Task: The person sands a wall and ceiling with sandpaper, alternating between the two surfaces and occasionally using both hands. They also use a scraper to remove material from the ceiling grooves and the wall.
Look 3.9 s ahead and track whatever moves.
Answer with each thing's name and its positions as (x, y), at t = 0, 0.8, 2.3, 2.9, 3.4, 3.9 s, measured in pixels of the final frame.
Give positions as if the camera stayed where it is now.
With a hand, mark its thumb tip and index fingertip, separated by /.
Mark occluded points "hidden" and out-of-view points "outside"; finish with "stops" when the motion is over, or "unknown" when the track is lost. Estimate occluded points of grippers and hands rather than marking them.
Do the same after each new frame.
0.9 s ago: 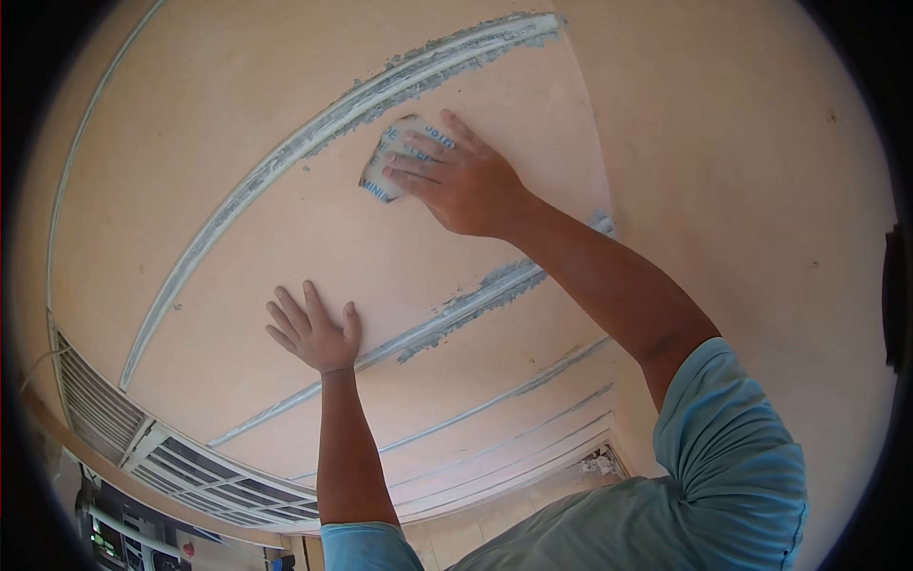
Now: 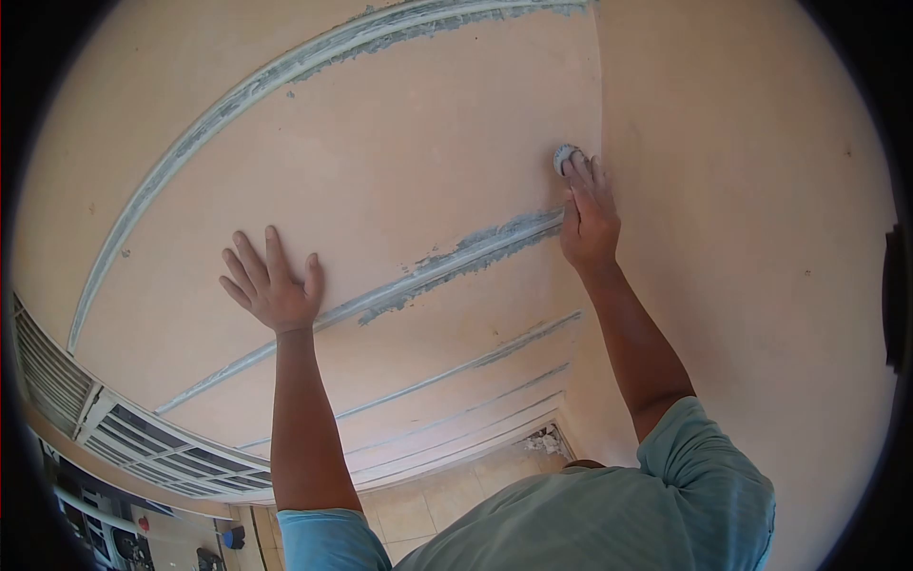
folded sandpaper sheet: (569, 163) (577, 342) (631, 348) (635, 391) (649, 241) (625, 73)
left hand: (309, 252)/(269, 226) (311, 248)/(273, 225) (338, 271)/(307, 248) (641, 395)/(638, 377) (620, 153)/(610, 142) (645, 92)/(623, 73)
right hand: (566, 193)/(564, 169) (583, 351)/(580, 339) (637, 347)/(632, 332) (679, 440)/(688, 398) unknown

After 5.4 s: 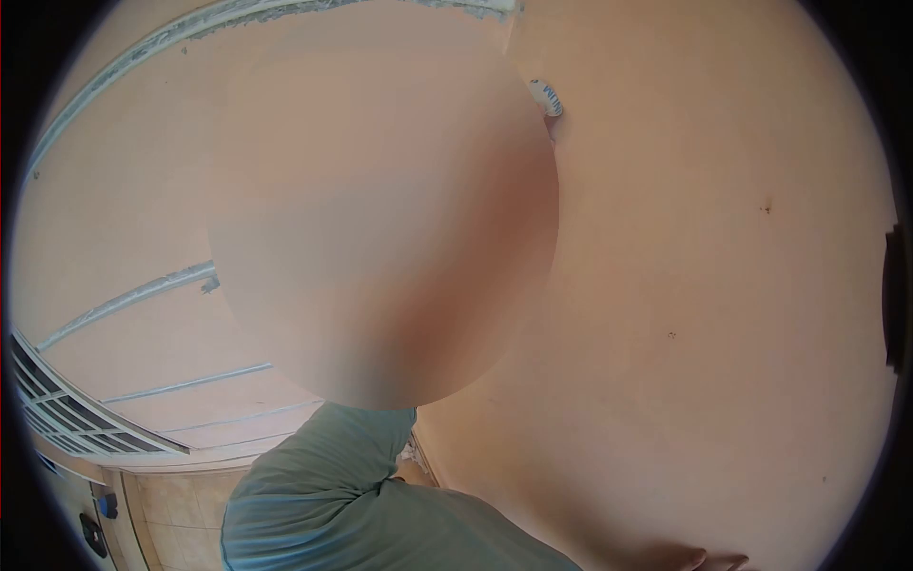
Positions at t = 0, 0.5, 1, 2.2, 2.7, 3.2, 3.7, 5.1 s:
folded sandpaper sheet: (546, 103) (563, 198) hidden (526, 134) (513, 195) (502, 244) (493, 281) (361, 325)
left hand: (549, 159)/(536, 126) (559, 253)/(560, 209) (604, 383)/(635, 373) (556, 185)/(551, 148) (665, 4)/outside unknown
right hand: (699, 547)/(749, 554) (705, 551)/(751, 558) (721, 504)/(796, 489) (800, 256)/(805, 137) (810, 248)/(808, 131) unknown

